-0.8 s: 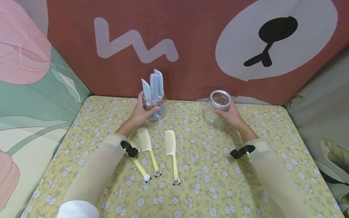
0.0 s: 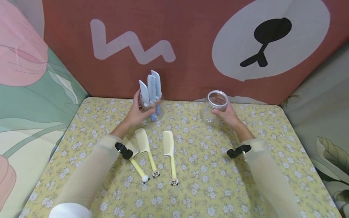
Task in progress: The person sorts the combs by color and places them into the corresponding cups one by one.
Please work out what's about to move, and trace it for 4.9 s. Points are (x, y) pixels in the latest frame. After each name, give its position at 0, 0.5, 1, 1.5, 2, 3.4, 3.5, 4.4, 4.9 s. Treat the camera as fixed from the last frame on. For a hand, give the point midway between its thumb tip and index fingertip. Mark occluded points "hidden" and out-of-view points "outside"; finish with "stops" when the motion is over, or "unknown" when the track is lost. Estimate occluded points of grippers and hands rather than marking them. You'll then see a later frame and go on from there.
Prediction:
pale yellow comb with panda-tipped handle: (133, 160) (133, 160) (133, 160) (133, 160) (132, 157) (127, 160) (127, 159) (133, 148) (138, 148)
left hand: (148, 98) (137, 105) (128, 122) (128, 137) (128, 143) (120, 147) (120, 143) (131, 128) (140, 128)

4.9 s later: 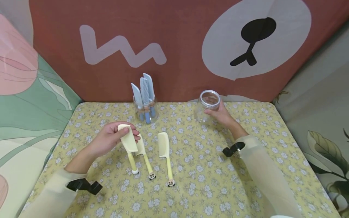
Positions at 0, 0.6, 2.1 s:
pale yellow comb with panda-tipped handle: (130, 150) (133, 136) (199, 84)
left hand: (134, 131) (140, 117) (217, 59)

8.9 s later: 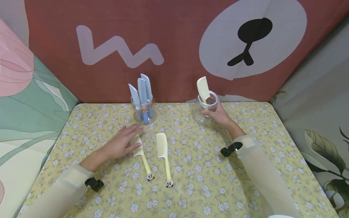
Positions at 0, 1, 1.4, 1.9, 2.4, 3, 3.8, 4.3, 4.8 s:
pale yellow comb with panda-tipped handle: (142, 154) (140, 155) (136, 157) (136, 155) (137, 144) (142, 141) (156, 132) (167, 119) (182, 104)
left hand: (143, 136) (138, 143) (129, 149) (131, 141) (137, 131) (147, 125) (161, 113) (174, 98) (190, 81)

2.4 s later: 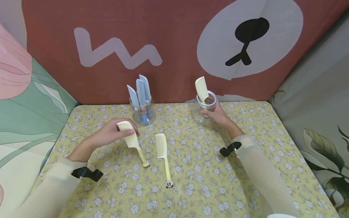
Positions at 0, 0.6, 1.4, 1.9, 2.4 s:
pale yellow comb with panda-tipped handle: (135, 145) (140, 142) (154, 133) (165, 119) (180, 104)
left hand: (136, 132) (146, 125) (159, 113) (172, 99) (188, 82)

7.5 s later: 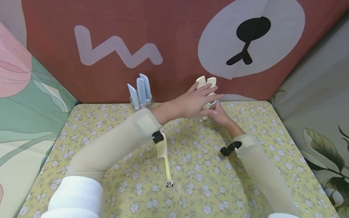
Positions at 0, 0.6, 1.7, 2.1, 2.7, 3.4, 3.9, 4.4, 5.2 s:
pale yellow comb with panda-tipped handle: (165, 157) (165, 157) (165, 157) (165, 158) (159, 159) (158, 156) (155, 148) (160, 142) (163, 137)
left hand: (222, 104) (200, 121) (172, 140) (167, 144) (157, 149) (152, 146) (153, 132) (164, 126) (170, 120)

